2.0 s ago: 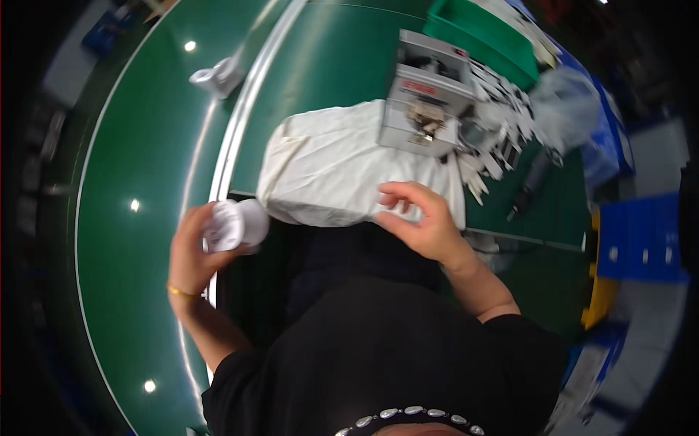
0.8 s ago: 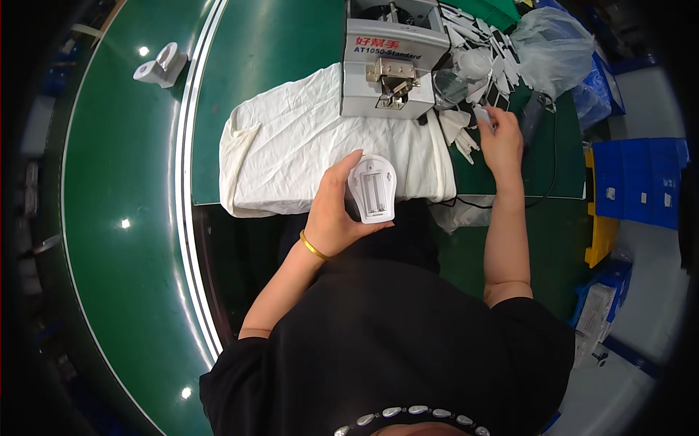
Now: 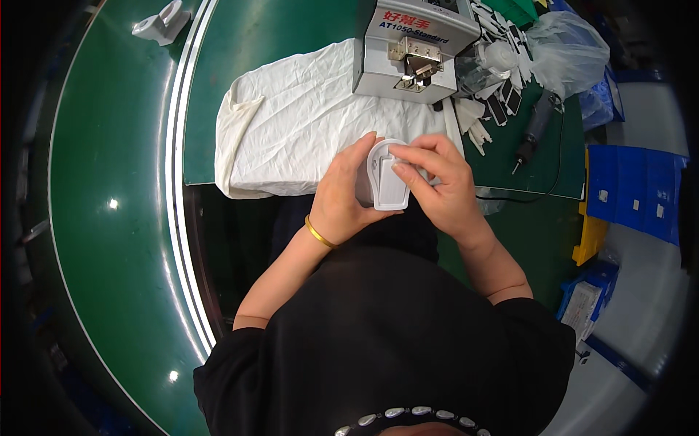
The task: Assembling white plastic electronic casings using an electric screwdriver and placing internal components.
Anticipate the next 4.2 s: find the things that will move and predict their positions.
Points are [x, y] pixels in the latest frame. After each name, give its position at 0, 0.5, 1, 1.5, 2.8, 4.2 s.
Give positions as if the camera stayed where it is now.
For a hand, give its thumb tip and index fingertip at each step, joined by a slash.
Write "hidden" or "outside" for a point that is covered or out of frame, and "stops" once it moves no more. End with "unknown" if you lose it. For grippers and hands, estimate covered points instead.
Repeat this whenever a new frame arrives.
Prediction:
white plastic casing: [388, 174] [395, 189] [394, 192] [389, 184] [391, 177] [392, 174]
white battery cover: [392, 181] [396, 196] [395, 206] [391, 193] [391, 182] [393, 179]
small white cloth glove: [474, 121] [474, 121] [474, 121] [474, 121] [531, 88] [433, 174]
left hand: [395, 209]/[370, 136] [399, 225]/[366, 141] [388, 198]/[366, 139] [379, 182]/[357, 132] [395, 203]/[387, 141] [401, 203]/[368, 131]
right hand: [399, 172]/[395, 146] [405, 182]/[397, 146] [400, 190]/[396, 150] [411, 234]/[404, 137] [526, 91]/[527, 81] [455, 170]/[438, 156]

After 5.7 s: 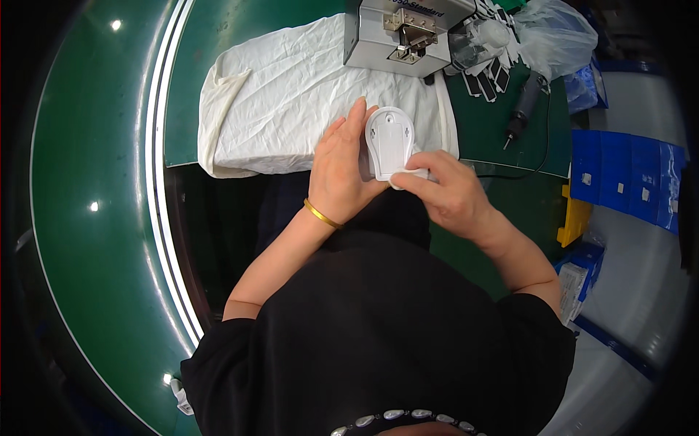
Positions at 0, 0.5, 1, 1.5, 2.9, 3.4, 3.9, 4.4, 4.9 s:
small white cloth glove: [413, 175] [415, 170] [424, 163] [411, 175] [417, 171] [464, 106] stops
dark electric screwdriver: [525, 106] [525, 106] [525, 106] [525, 106] [525, 106] [525, 106] [518, 103] [569, 53] outside
left hand: [391, 173]/[361, 99] [394, 171]/[363, 99] [397, 176]/[364, 101] [393, 172]/[367, 102] [394, 175]/[363, 101] [384, 175]/[374, 113] [393, 179]/[402, 130] [392, 179]/[411, 138] [396, 182]/[410, 141]
right hand: [422, 182]/[403, 176] [425, 181]/[400, 174] [433, 169]/[411, 159] [418, 184]/[398, 177] [425, 175]/[407, 168] [502, 85]/[511, 67] [514, 91]/[520, 91] [570, 36]/[586, 21] outside

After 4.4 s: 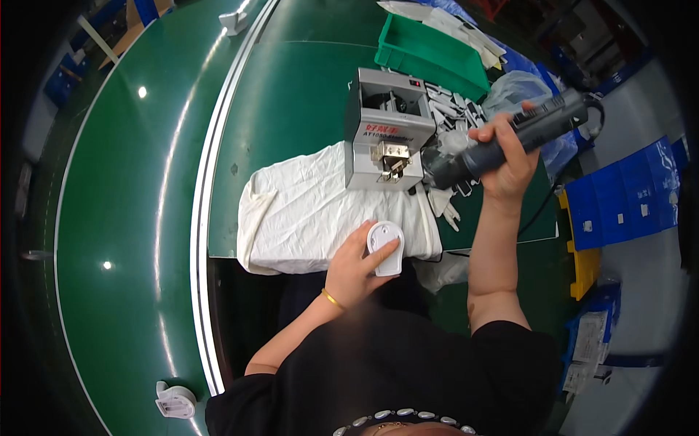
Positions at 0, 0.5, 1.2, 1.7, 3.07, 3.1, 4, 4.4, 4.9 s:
white plastic casing: [384, 247] [384, 248] [384, 247] [383, 248] [386, 250] [386, 249] [378, 244] [352, 243] [175, 150]
dark electric screwdriver: [508, 140] [457, 107] [479, 176] [475, 193] [466, 189] [470, 187] [487, 181] [488, 182] [493, 175]
left hand: [389, 275]/[398, 242] [392, 276]/[397, 244] [390, 275]/[398, 242] [390, 276]/[398, 242] [392, 276]/[398, 244] [391, 275]/[398, 243] [371, 270]/[391, 256] [324, 250]/[333, 229] [187, 158]/[170, 161]
right hand: [503, 127]/[519, 101] [419, 124]/[441, 68] [424, 174]/[446, 130] [413, 199]/[436, 151] [411, 199]/[428, 155] [423, 193]/[439, 149] [482, 162]/[485, 162] [491, 167]/[505, 163] [495, 162]/[500, 155]

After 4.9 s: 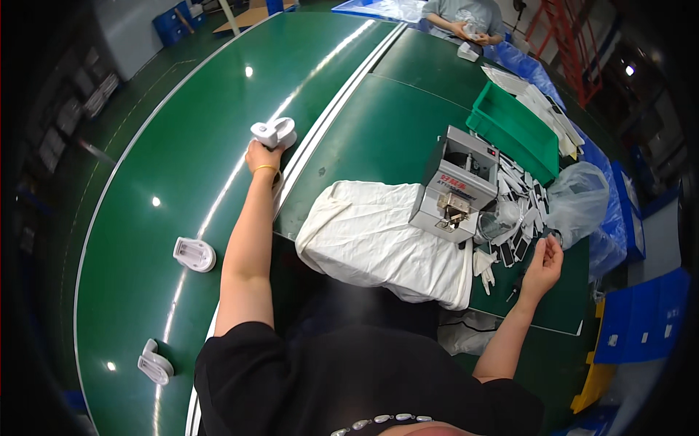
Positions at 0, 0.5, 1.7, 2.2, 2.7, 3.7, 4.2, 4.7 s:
white plastic casing: [274, 134] [289, 114] stops
white plastic casing: [194, 254] [194, 254] [439, 261] [439, 275] [428, 271] [417, 272] [419, 281] [418, 282]
white battery cover: hidden hidden hidden [509, 234] [515, 246] [417, 287] [415, 296] [411, 303]
left hand: [281, 146]/[265, 142] [244, 229]/[214, 188] [416, 290]/[424, 256] [408, 307]/[424, 255] [406, 310]/[412, 247] [410, 311]/[413, 250] [412, 320]/[416, 259] [413, 290]/[412, 252]
right hand: [541, 241]/[547, 236] [505, 243]/[510, 232] [507, 256]/[511, 252] [494, 238]/[511, 237] [511, 252]/[509, 241] [422, 276]/[426, 270] [428, 284]/[431, 263] [421, 290]/[425, 267]

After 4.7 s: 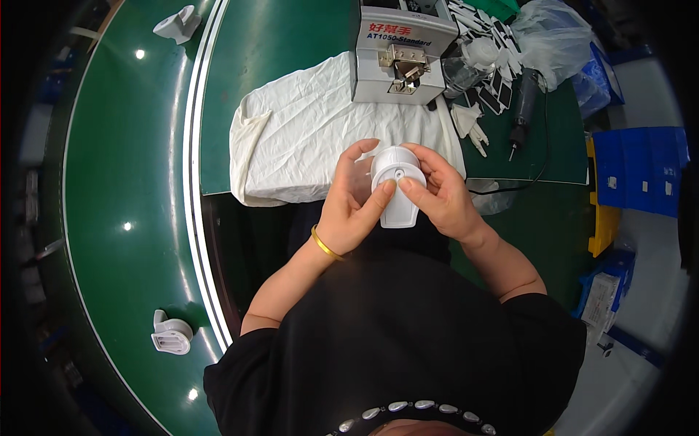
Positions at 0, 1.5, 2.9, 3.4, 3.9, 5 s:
white plastic casing: [398, 186] [402, 171] [403, 170] [402, 174] [400, 162] [285, 122]
white battery cover: [399, 203] [403, 181] [407, 181] [407, 186] [405, 175] hidden
dark electric screwdriver: [524, 109] [520, 2] [502, 80] [493, 93] [508, 68] [524, 112]
left hand: [394, 187]/[373, 137] [404, 203]/[414, 162] [404, 205]/[416, 163] [405, 207]/[416, 166] [404, 198]/[415, 155] [274, 151]/[257, 125]
right hand: [404, 182]/[398, 149] [471, 13]/outside [450, 105]/[469, 47] [436, 113]/[457, 61] [423, 100]/[444, 54] [515, 97]/[518, 96]

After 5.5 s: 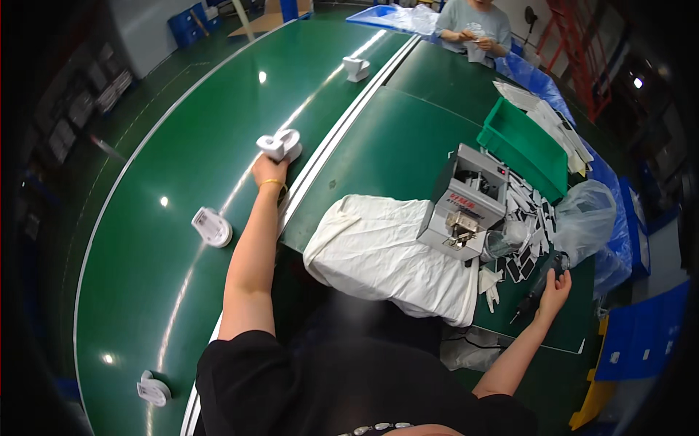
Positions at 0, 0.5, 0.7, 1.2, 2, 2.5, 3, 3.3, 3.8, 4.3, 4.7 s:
white plastic casing: [280, 146] [313, 135] stops
white plastic casing: [212, 227] [232, 217] [225, 230] [263, 222] [428, 283] [429, 287] [433, 283] [436, 284] [434, 296] [432, 296] [430, 299]
white battery cover: hidden hidden hidden [507, 262] [476, 280] [427, 298] [426, 299] [427, 302] [428, 304] stops
dark electric screwdriver: [543, 286] [539, 279] [539, 279] [539, 279] [539, 279] [539, 279] [539, 279] [539, 279] [544, 282] [555, 272] [510, 208]
left hand: [288, 158]/[271, 154] [236, 233]/[223, 193] [207, 240]/[210, 211] [243, 213]/[233, 193] [415, 317]/[412, 244] [422, 320]/[427, 250] [424, 299]/[420, 239] [427, 296]/[427, 247] [421, 330]/[429, 258] [420, 325]/[441, 286] [420, 328]/[443, 294]
right hand: [551, 270]/[565, 270] [552, 259]/[565, 250] [540, 254]/[550, 246] [498, 263]/[508, 268] [488, 279]/[499, 260] [439, 296]/[443, 280] [432, 295]/[446, 262] [434, 297]/[450, 263] [540, 274]/[564, 273] [554, 272]/[559, 245] [532, 232]/[552, 194]

